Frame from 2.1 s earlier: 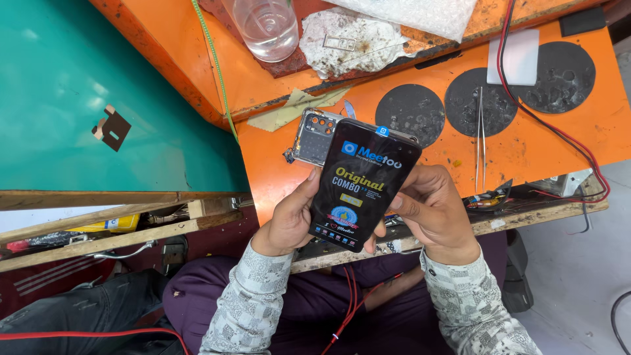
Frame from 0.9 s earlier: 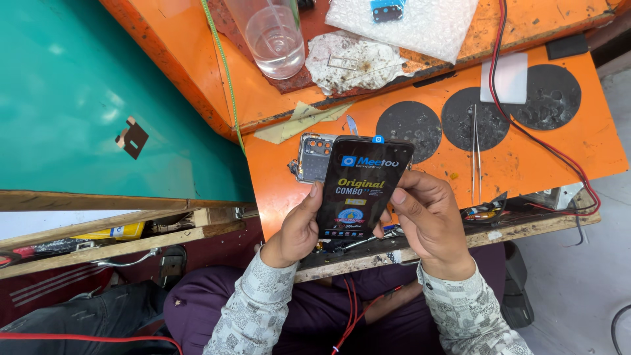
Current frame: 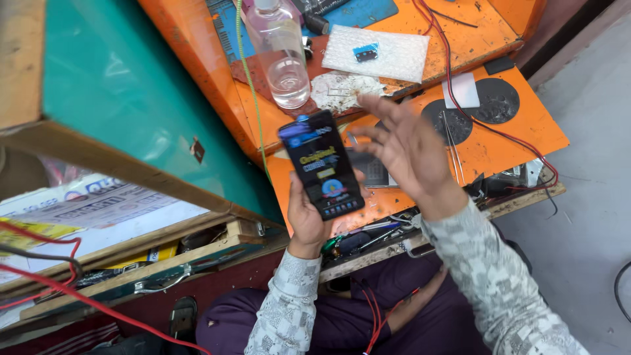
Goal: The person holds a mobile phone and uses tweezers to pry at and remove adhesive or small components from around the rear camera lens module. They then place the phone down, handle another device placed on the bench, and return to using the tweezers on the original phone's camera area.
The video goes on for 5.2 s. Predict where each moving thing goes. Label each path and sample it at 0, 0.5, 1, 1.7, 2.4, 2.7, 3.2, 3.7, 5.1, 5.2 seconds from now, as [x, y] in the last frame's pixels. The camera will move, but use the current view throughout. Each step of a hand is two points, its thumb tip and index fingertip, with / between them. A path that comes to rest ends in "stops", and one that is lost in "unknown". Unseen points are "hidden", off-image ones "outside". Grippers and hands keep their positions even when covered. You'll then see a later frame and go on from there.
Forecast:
black phone with Meetoo screen film: [321, 166] [349, 175] [358, 169] [365, 175] [350, 176] [171, 243] [96, 331] outside hidden hidden
silver-blue phone back cover: [365, 168] [365, 168] [365, 168] [365, 168] [365, 168] [365, 168] [353, 165] [366, 158] [337, 198] [342, 202]
left hand: [289, 174]/[340, 154] [312, 172]/[361, 166] [320, 171]/[356, 165] [328, 180]/[356, 169] [312, 179]/[346, 168] [196, 269]/[234, 232] outside/[81, 322] outside [327, 177]/[358, 158] [321, 174]/[362, 158]
right hand: [413, 106]/[369, 99] [350, 217]/[362, 158] [392, 187]/[366, 163] [398, 182]/[372, 167] [415, 194]/[388, 157] [387, 189]/[391, 170] [369, 192]/[372, 179] [399, 171]/[402, 166] [444, 155]/[461, 140] [443, 154]/[457, 140]

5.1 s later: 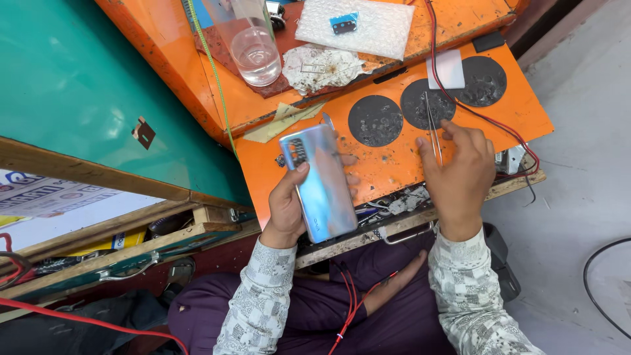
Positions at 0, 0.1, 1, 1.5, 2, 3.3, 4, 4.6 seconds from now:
silver-blue phone back cover: [318, 183] [324, 187] [334, 193] [335, 193] [336, 197] [324, 196] stops
metal tweezers: [434, 128] [432, 127] [373, 204] [377, 201] [354, 182] stops
right hand: [427, 138]/[445, 122] [427, 137]/[442, 122] [358, 201]/[372, 199] [361, 198]/[373, 192] [357, 193]/[363, 199] [367, 187]/[358, 173] [369, 185]/[362, 174] [361, 186]/[356, 173]

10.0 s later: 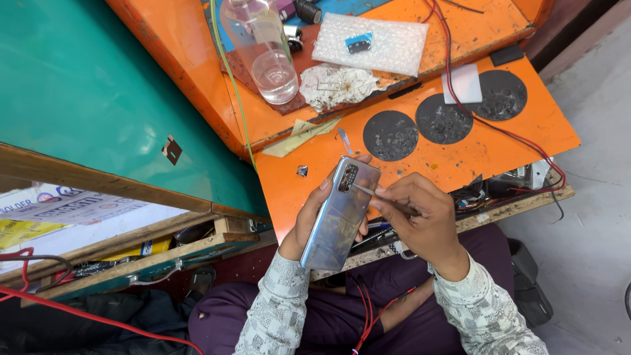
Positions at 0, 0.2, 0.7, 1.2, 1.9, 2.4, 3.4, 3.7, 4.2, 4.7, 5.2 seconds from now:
metal tweezers: [375, 195] [376, 191] [375, 194] [378, 195] [383, 195] [385, 198] [386, 204] [375, 195] stops

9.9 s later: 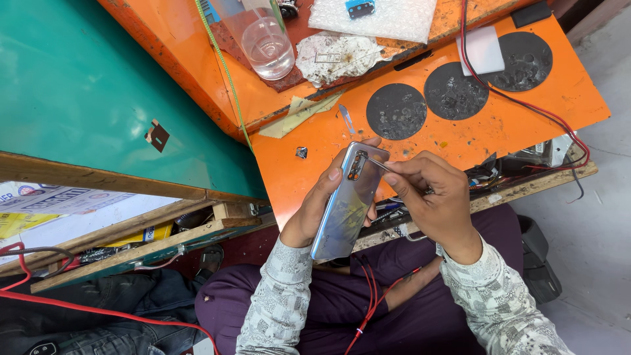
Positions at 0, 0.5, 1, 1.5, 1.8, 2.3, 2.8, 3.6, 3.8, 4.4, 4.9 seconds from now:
metal tweezers: [385, 168] [384, 167] [391, 172] [394, 176] [387, 174] [383, 173] [386, 170] [385, 172] [392, 179] [396, 180] [383, 175]

